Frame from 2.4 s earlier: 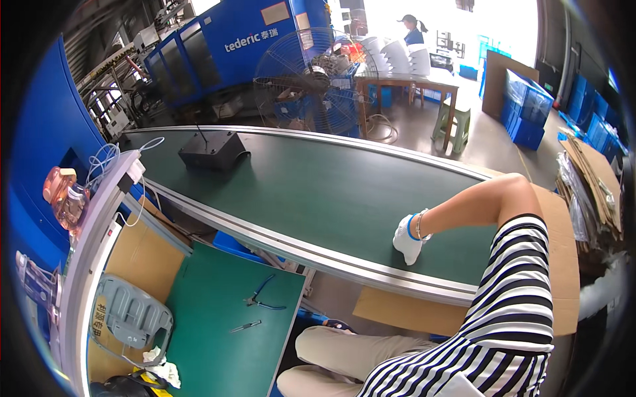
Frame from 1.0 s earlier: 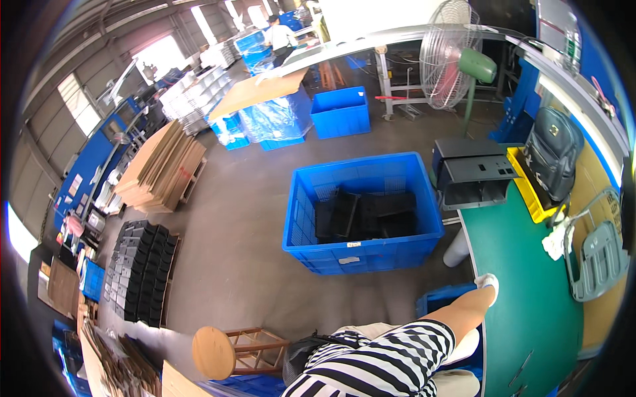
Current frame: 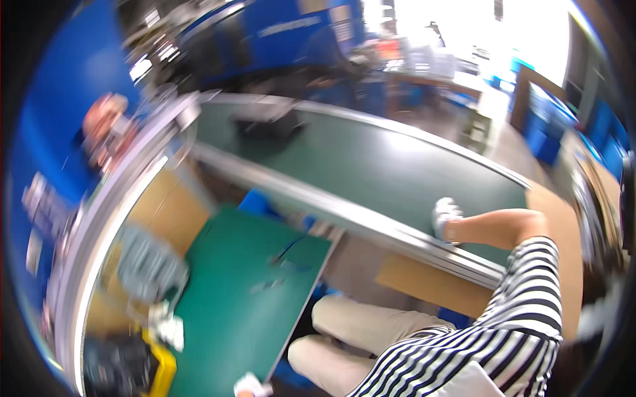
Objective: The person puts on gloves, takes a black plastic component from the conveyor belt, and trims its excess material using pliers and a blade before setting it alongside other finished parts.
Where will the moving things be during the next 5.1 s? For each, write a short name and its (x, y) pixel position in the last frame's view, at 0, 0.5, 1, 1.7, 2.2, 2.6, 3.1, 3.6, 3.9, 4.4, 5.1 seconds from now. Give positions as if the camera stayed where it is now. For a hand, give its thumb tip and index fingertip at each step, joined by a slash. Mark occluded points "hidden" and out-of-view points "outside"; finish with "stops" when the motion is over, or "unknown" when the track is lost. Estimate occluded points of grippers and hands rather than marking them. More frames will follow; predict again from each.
left hand: (267, 388)/(252, 381) (279, 373)/(266, 373) (279, 371)/(267, 375) (378, 237)/(350, 195) (263, 325)/(256, 330) (262, 323)/(258, 329) (258, 322)/(254, 331) (258, 321)/(254, 328) (258, 320)/(253, 327) (256, 320)/(251, 327) (254, 319)/(248, 325)
right hand: (448, 221)/(452, 215) (467, 227)/(468, 222) (473, 242)/(473, 232) (431, 171)/(446, 134) (419, 210)/(425, 207) (343, 148)/(346, 137) (434, 208)/(440, 183) (433, 210)/(439, 188) (436, 211)/(441, 189) (440, 214)/(445, 193) (447, 216)/(452, 195)

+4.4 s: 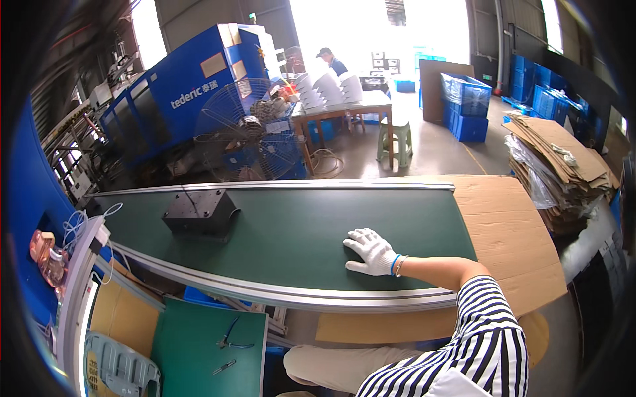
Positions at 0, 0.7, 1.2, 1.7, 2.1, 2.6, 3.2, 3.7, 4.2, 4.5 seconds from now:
right hand: (350, 264)/(349, 240) (358, 263)/(356, 239) (364, 263)/(363, 241) (369, 264)/(367, 242) (372, 264)/(369, 242) (381, 261)/(376, 243) (385, 262)/(379, 244) (386, 258)/(381, 241) (336, 245)/(332, 222) (255, 252)/(241, 225)

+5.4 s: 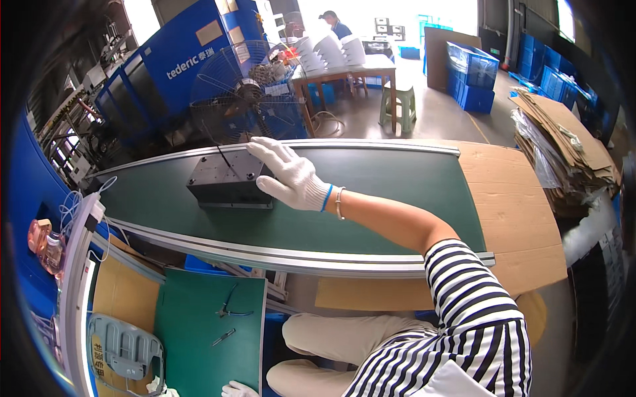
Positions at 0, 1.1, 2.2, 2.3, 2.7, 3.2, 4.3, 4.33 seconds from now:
white work glove with blue cuff: hidden (270, 342) (347, 265) (347, 266) (354, 266) (360, 267) (365, 271) (367, 272)
left hand: (231, 382)/(230, 389) (243, 323)/(250, 310) outside outside outside outside unknown
right hand: (262, 184)/(256, 148) (231, 303)/(243, 305) (315, 221)/(330, 234) (314, 222)/(330, 234) (321, 223)/(338, 235) (328, 223)/(345, 236) (336, 229)/(350, 242) (337, 229)/(352, 241)

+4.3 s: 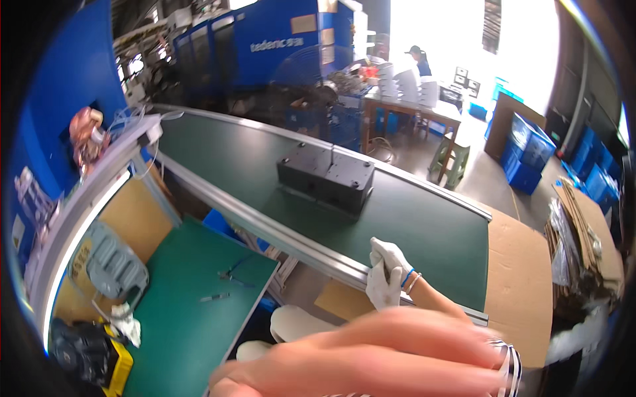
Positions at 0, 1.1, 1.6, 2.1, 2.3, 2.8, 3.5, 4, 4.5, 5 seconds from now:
white work glove with blue cuff: (383, 287) (386, 290) (386, 293) (400, 293) (403, 294) (354, 291) (342, 304) (290, 303) (268, 308) (279, 300)
right hand: (374, 239)/(381, 256) (382, 241)/(388, 261) (389, 243)/(395, 261) (395, 243)/(403, 260) (403, 242)/(409, 257) (359, 237)/(365, 257) (344, 244)/(349, 261) (322, 263)/(325, 263) (436, 218)/(426, 225) (293, 323)/(302, 313)

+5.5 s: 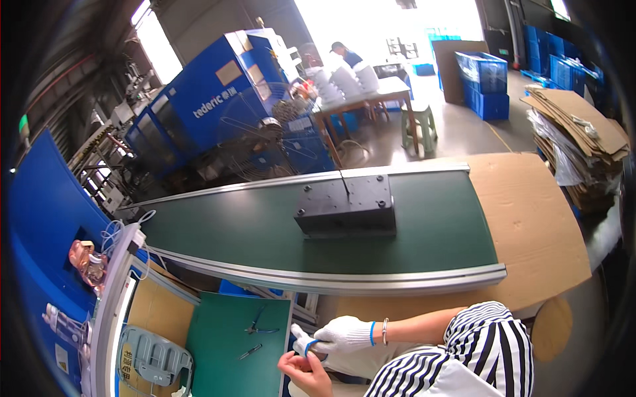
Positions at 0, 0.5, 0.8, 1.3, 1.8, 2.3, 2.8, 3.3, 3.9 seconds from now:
black plastic housing: (346, 207) (346, 207) (346, 207) (346, 207) (346, 207) (346, 207) (362, 214) (348, 218) outside
white work glove with blue cuff: (303, 340) (294, 349) (280, 370) (288, 375) (276, 374) hidden hidden hidden hidden
left hand: (307, 356)/(296, 355) (307, 373)/(307, 370) (271, 380)/(268, 368) (275, 362)/(274, 345) (248, 368)/(254, 346) (238, 388)/(230, 374) outside outside outside
right hand: (316, 349)/(324, 345) (313, 364)/(307, 359) (310, 382)/(297, 377) outside outside (331, 319)/(333, 313) (374, 192)/(388, 192) (356, 175)/(364, 170) (233, 393)/(243, 387)

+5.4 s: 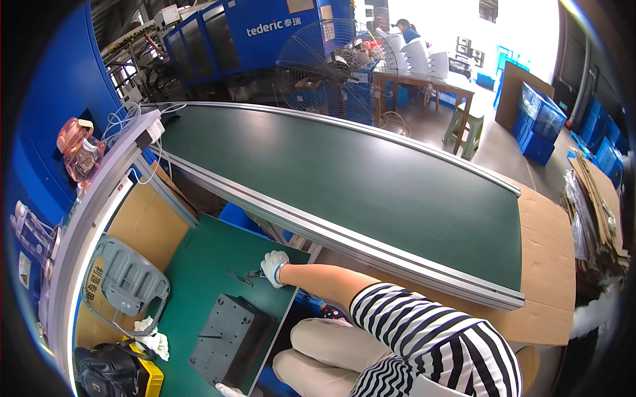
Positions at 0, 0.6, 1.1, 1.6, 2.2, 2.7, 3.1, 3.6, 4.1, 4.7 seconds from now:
blue-handled cutting pliers: (262, 273) (268, 280) (231, 320) (232, 320) (230, 321) (229, 323) (231, 325) (228, 324) (230, 321) (271, 263)
left hand: (219, 385)/(223, 385) (222, 384)/(220, 382) (211, 354)/(206, 351) (212, 329)/(213, 329) (211, 330)/(213, 330) (222, 337)/(221, 335) (220, 335)/(217, 333) (213, 332)/(215, 333) (213, 333)/(216, 334) outside
right hand: (280, 281)/(271, 265) (290, 282)/(289, 269) (251, 307)/(234, 296) (248, 305)/(225, 299) (247, 308)/(224, 302) (247, 308)/(224, 302) (247, 313)/(228, 307) (243, 312)/(233, 309) (241, 308)/(232, 306) (279, 274)/(283, 254)

